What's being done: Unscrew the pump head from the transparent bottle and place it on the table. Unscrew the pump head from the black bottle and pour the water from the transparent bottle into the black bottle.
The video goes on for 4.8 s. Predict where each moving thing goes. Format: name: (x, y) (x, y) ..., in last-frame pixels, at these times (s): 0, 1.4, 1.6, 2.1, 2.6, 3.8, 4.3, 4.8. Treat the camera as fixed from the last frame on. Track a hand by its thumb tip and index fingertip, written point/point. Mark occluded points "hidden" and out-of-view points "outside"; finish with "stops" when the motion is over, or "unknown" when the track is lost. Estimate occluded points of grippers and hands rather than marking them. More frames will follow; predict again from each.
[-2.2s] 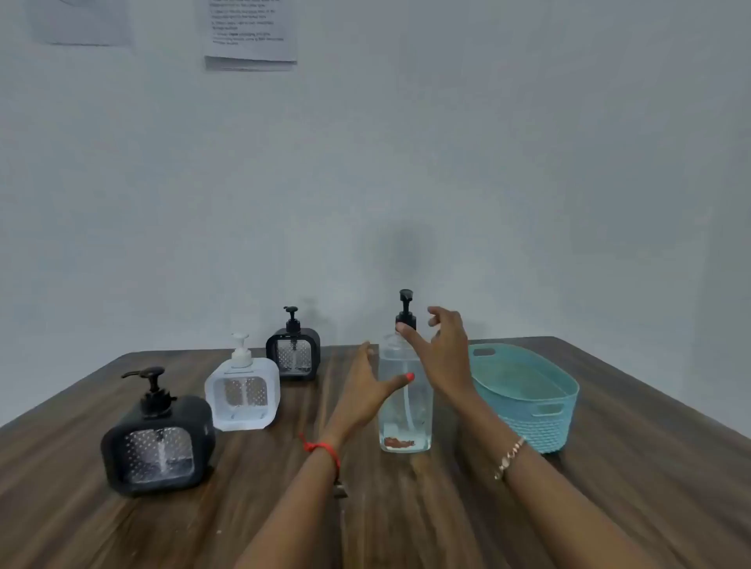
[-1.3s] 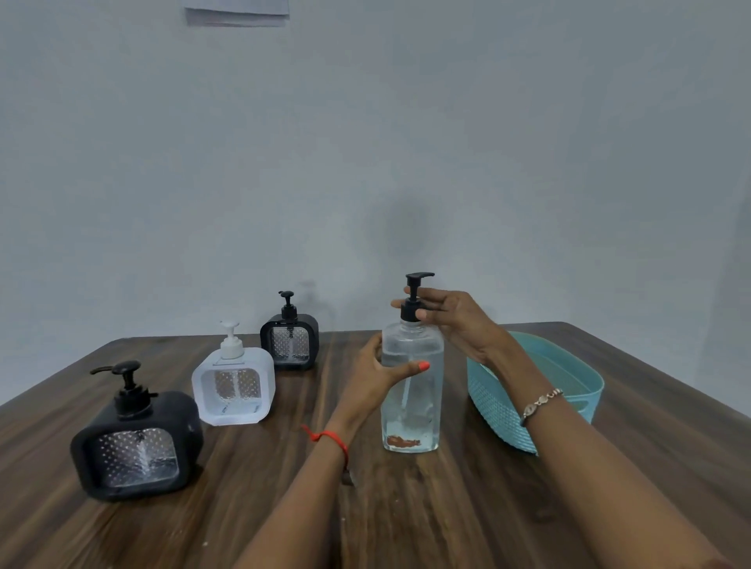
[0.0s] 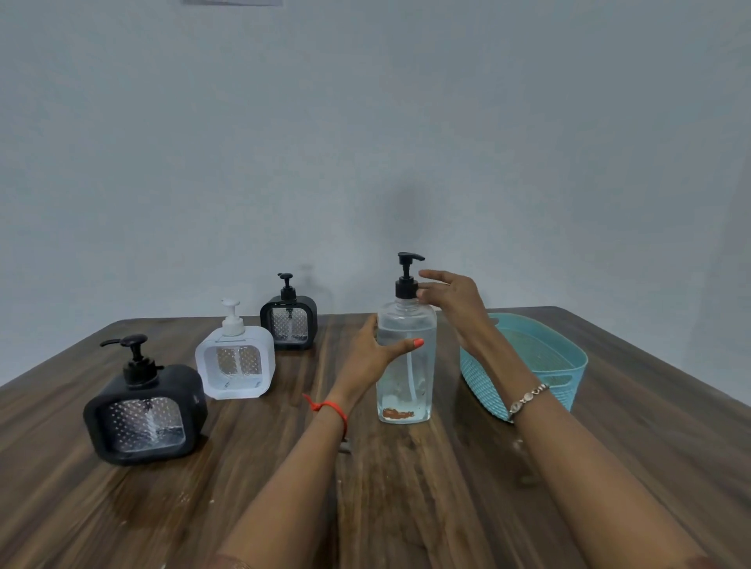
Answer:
black pump head with long white tube: (406, 282) (439, 215) (462, 191) (464, 178) (469, 164) (459, 430) (432, 445) (432, 445)
black square dispenser bottle: (146, 415) (146, 415) (146, 415) (146, 415) (146, 415) (146, 415) (146, 415) (169, 415)
black pump head with short tube: (138, 364) (138, 364) (138, 364) (138, 364) (138, 364) (138, 364) (138, 364) (165, 359)
left hand: (422, 338)/(399, 312) (422, 339)/(399, 312) (422, 338)/(400, 311) (420, 338)/(400, 312) (420, 339)/(400, 312) (351, 375)/(343, 356) (117, 364)/(84, 343) (165, 411)/(148, 379)
right hand: (413, 294)/(420, 275) (422, 221)/(429, 214) (442, 188)/(452, 187) (445, 177)/(447, 176) (447, 164)/(454, 161) (472, 400)/(444, 381) (181, 412)/(203, 355) (184, 400)/(198, 364)

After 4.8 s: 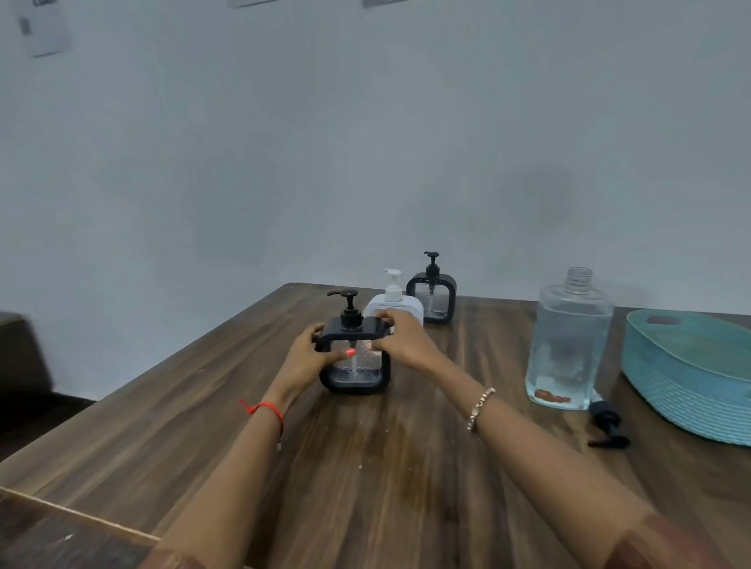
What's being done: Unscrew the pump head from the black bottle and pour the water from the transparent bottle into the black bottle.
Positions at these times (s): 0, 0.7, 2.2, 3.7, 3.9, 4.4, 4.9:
black square dispenser bottle: (354, 357) (468, 363) (474, 373) (462, 368) (452, 368) (423, 359) (448, 341)
black pump head with short tube: (351, 312) (473, 306) (487, 312) (471, 309) (490, 286) (500, 359) (437, 380)
left hand: (351, 353)/(337, 327) (465, 361)/(458, 333) (469, 370)/(468, 339) (458, 362)/(447, 332) (451, 364)/(442, 332) (427, 350)/(406, 326) (450, 331)/(432, 312)
right hand: (367, 346)/(373, 321) (457, 320)/(465, 311) (476, 333)/(465, 319) (453, 323)/(465, 322) (476, 297)/(473, 285) (490, 364)/(487, 349) (549, 355)/(526, 336)

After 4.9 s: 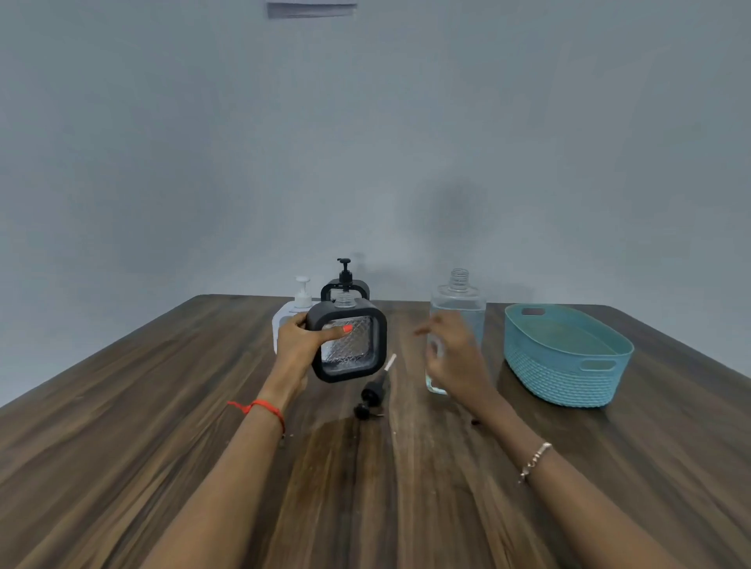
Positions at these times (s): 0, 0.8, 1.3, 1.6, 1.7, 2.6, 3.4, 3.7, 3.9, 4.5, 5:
tall transparent bottle: (462, 326) (456, 335) (463, 322) (463, 307) (464, 306) (466, 307) (461, 305) (463, 305) (465, 305) (472, 305) (479, 307)
black square dispenser bottle: (347, 341) (392, 322) (384, 309) (384, 304) (384, 305) (389, 313) (391, 318) (392, 320) (393, 321) (397, 325) (402, 326)
left hand: (350, 332)/(334, 315) (393, 318)/(380, 297) (392, 304)/(365, 283) (396, 304)/(367, 277) (396, 305)/(368, 277) (402, 315)/(377, 290) (404, 318)/(376, 296) (403, 320)/(376, 295) (405, 322)/(378, 297) (408, 324)/(381, 299) (416, 325)/(386, 298)
right hand: (435, 347)/(416, 332) (437, 332)/(449, 313) (439, 313)/(464, 291) (437, 309)/(461, 270) (440, 311)/(461, 269) (446, 322)/(456, 274) (451, 321)/(454, 271) (452, 321)/(455, 272) (454, 323)/(455, 273) (458, 325)/(460, 274) (465, 327)/(465, 276)

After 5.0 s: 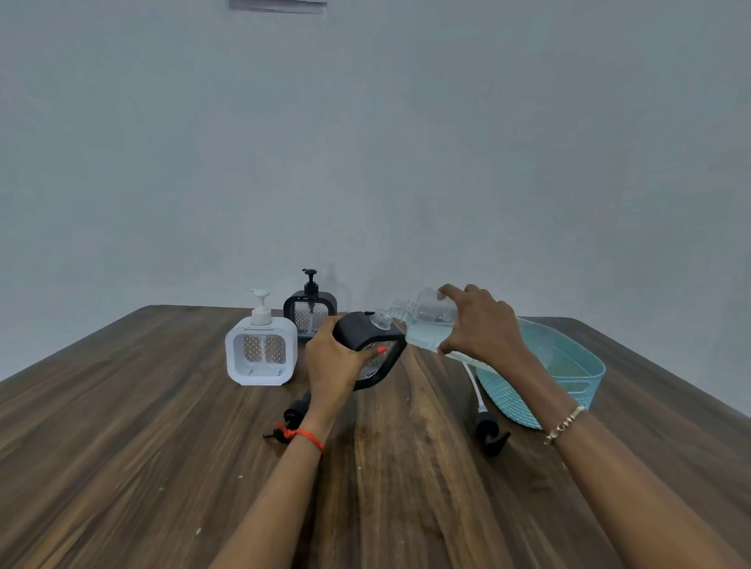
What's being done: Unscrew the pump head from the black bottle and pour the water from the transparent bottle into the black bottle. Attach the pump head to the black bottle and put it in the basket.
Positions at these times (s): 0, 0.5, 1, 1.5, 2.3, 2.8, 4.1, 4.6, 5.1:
tall transparent bottle: (452, 327) (452, 329) (453, 329) (453, 329) (449, 331) (442, 337) (424, 362) stops
black square dispenser bottle: (370, 347) (370, 350) (370, 352) (370, 354) (366, 357) (364, 360) (305, 336) (282, 333) (293, 324)
black pump head with short tube: (295, 414) (295, 414) (295, 414) (295, 414) (295, 414) (295, 414) (295, 414) (301, 396) (305, 400)
left hand: (385, 346)/(353, 316) (386, 346)/(353, 318) (384, 347)/(353, 321) (384, 348)/(353, 324) (381, 350)/(348, 328) (378, 351)/(347, 330) (307, 324)/(288, 306) (283, 321)/(265, 303) (294, 308)/(276, 293)
right hand: (437, 348)/(438, 293) (437, 349)/(438, 295) (437, 349)/(438, 295) (437, 350)/(437, 294) (434, 352)/(432, 298) (423, 354)/(430, 299) (382, 342)/(372, 336) (322, 399)/(297, 384) (334, 393)/(315, 370)

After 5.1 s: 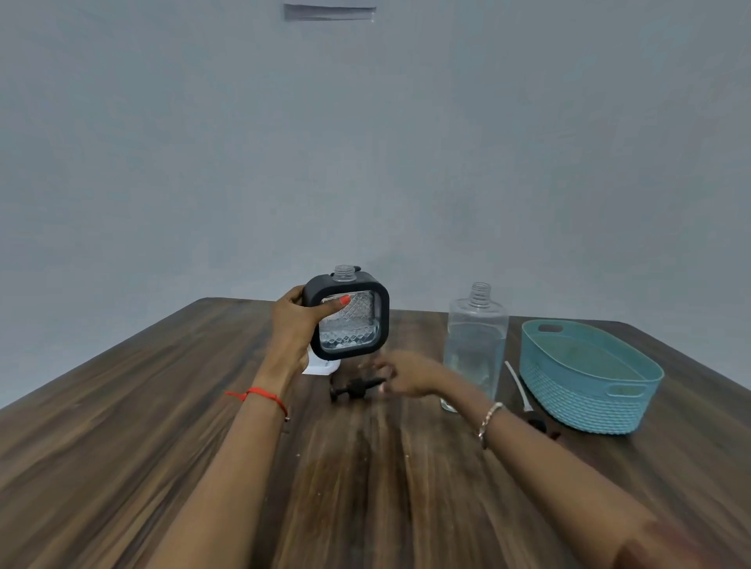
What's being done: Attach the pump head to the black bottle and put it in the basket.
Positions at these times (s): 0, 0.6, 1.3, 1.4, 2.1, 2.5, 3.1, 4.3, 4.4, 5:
black square dispenser bottle: (347, 317) (336, 319) (376, 336) (381, 337) (400, 334) (402, 337) (403, 339) (398, 340) stops
black pump head with short tube: (357, 388) (376, 353) (419, 195) (418, 206) (407, 270) (406, 277) (406, 278) (401, 277) (401, 275) (404, 281)
left hand: (348, 301)/(332, 287) (337, 305)/(320, 289) (377, 324)/(361, 303) (382, 325)/(367, 302) (400, 318)/(384, 297) (402, 323)/(387, 301) (402, 323)/(390, 301) (399, 324)/(385, 302) (395, 324)/(384, 303) (406, 329)/(384, 307)
right hand: (382, 384)/(363, 362) (374, 357)/(373, 352) (408, 197)/(411, 190) (408, 209)/(410, 202) (386, 283)/(405, 278) (406, 288)/(403, 270) (409, 292)/(406, 270) (379, 286)/(396, 290) (383, 289)/(388, 282) (385, 292)/(389, 286)

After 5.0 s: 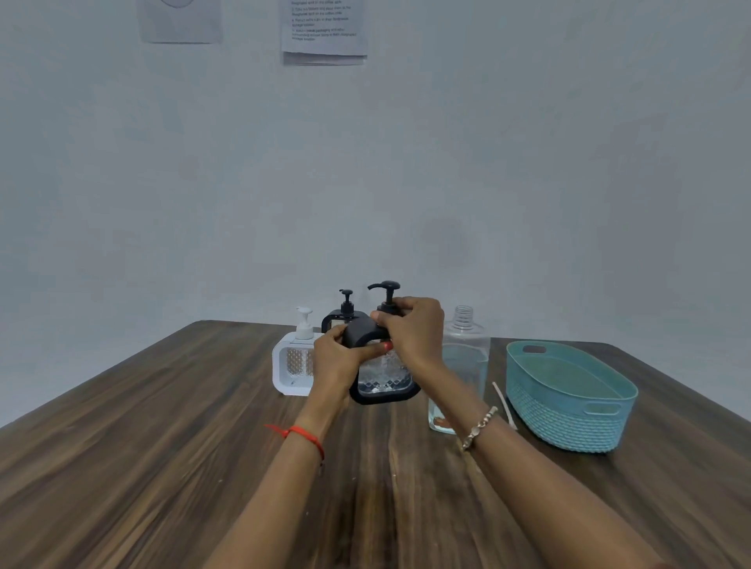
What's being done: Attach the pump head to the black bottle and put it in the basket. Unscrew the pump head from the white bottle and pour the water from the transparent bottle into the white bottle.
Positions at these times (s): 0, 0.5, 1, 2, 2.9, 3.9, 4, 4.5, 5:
black square dispenser bottle: (383, 363) (385, 368) (381, 351) (576, 348) (567, 388) (580, 386) stops
black pump head with short tube: (388, 304) (394, 310) (382, 292) (594, 299) (579, 363) stops
white square dispenser bottle: (297, 364) (297, 364) (297, 364) (297, 364) (297, 364) (297, 364) (297, 364) (304, 365) (317, 355)
left hand: (391, 349)/(371, 328) (393, 358)/(377, 336) (385, 334)/(371, 316) (572, 342)/(560, 315) (567, 382)/(537, 357) (338, 330)/(323, 306) (321, 340)/(295, 313) (306, 353)/(277, 334) (318, 347)/(310, 332)
right hand: (371, 314)/(376, 309) (377, 318)/(382, 319) (395, 337)/(404, 305) (614, 344)/(616, 313) (610, 394)/(594, 379) (356, 324)/(355, 310) (336, 338)/(343, 323) (293, 333)/(303, 328) (302, 322)/(323, 329)

